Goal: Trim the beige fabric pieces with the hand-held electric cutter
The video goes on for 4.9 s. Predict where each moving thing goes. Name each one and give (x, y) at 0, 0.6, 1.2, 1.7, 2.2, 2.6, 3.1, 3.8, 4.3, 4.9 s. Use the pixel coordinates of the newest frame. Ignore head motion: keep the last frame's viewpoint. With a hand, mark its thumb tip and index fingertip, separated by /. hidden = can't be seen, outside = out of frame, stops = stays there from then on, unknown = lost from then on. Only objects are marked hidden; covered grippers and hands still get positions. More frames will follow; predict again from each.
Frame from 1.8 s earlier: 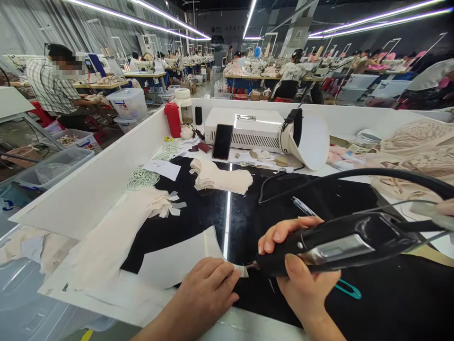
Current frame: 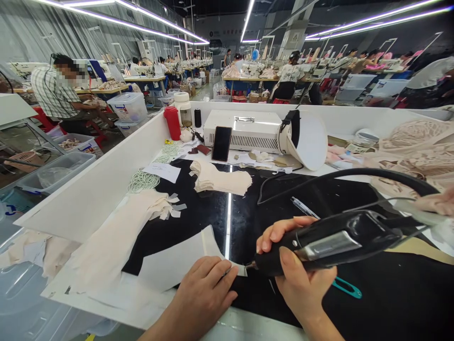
black hand-held electric cutter: (328, 242) (331, 248) (334, 250) (330, 246) (300, 228) (304, 228) (316, 237) (310, 242) (321, 247) (323, 220)
pale beige fabric piece with tab: (187, 259) (187, 259) (187, 259) (187, 259) (187, 259) (187, 259) (187, 259) (187, 259) (187, 259) (202, 250)
left hand: (237, 287)/(238, 270) (236, 284)/(237, 268) (230, 286)/(233, 269) (230, 284)/(233, 269) (234, 286)/(235, 268) (233, 285)/(234, 268) (231, 285)/(234, 269) (231, 284)/(234, 268) (230, 284)/(233, 269) (205, 269)/(215, 261)
right hand: (278, 240)/(294, 222) (281, 246)/(294, 226) (283, 250)/(297, 228) (285, 247)/(298, 225) (258, 229)/(271, 215) (262, 230)/(278, 215) (269, 233)/(283, 220) (262, 240)/(273, 227) (272, 244)/(284, 232) (276, 221)/(293, 208)

